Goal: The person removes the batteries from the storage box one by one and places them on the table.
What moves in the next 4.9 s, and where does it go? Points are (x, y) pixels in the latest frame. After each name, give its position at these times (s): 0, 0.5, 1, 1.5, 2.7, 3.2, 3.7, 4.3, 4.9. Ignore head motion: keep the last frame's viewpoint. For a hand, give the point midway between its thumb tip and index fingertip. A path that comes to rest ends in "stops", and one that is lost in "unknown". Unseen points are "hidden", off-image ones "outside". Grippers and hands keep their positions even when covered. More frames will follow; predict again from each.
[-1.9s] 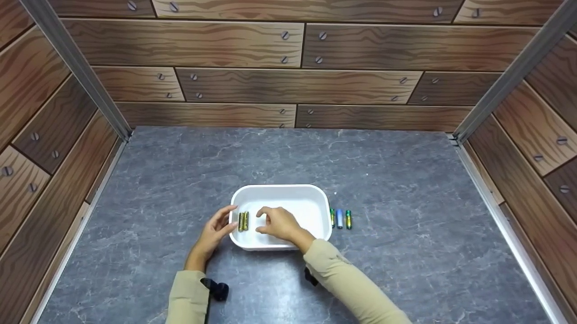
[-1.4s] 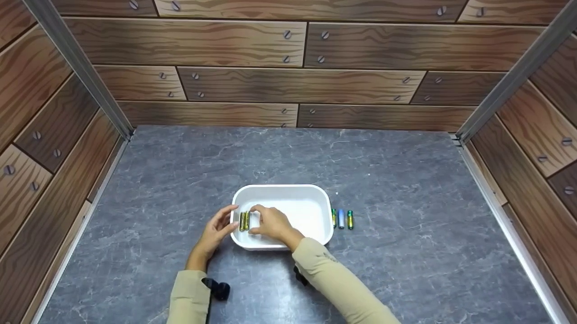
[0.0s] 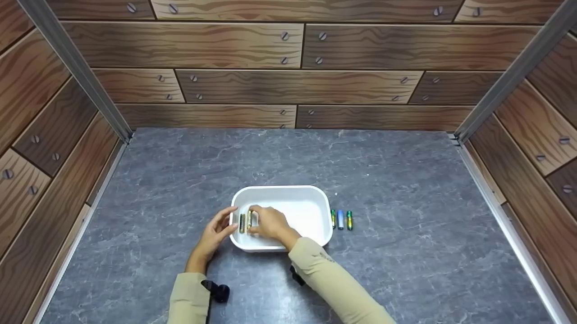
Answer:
yellow and black battery: (250, 221) (255, 217) (263, 213) (269, 214) (296, 211) (308, 211) (321, 209) (333, 209) (342, 214)
right hand: (259, 223) (263, 220) (272, 217) (276, 219) (302, 216) (313, 215) (326, 213) (338, 214) (347, 218)

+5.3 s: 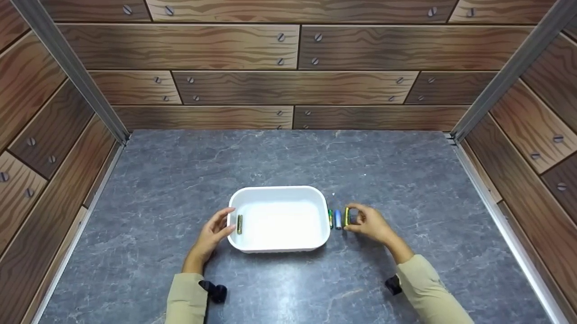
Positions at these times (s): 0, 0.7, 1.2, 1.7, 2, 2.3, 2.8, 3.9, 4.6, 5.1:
right hand: (352, 220) (359, 222) (360, 222) (357, 218) (350, 214) (340, 215) (326, 220) (283, 234) (263, 234) (255, 225)

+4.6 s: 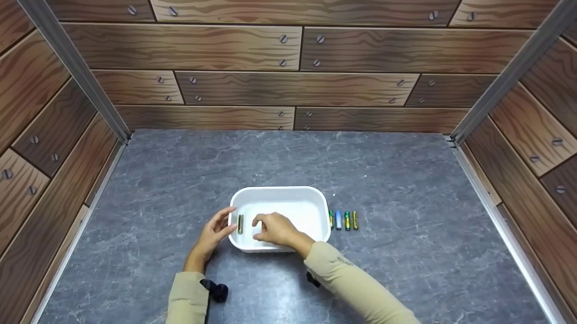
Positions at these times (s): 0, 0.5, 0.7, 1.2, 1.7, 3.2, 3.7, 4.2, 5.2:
black and gold battery: (241, 224) (241, 224) (241, 224) (240, 224) (241, 225) (260, 217) (270, 217) (286, 216) (312, 214)
right hand: (264, 234) (256, 225) (254, 226) (252, 227) (253, 229) (269, 222) (278, 221) (292, 220) (318, 218)

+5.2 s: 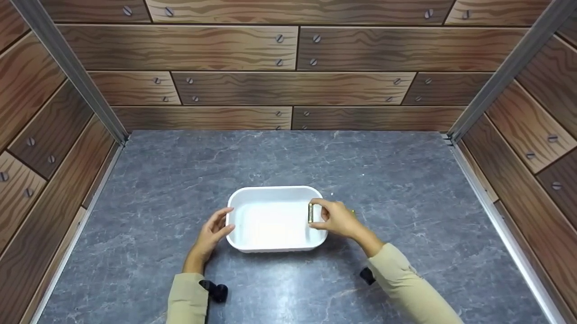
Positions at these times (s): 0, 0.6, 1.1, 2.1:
black and gold battery: (310, 213) (327, 211) (341, 215) (359, 219)
right hand: (316, 217) (332, 215) (346, 220) (366, 221)

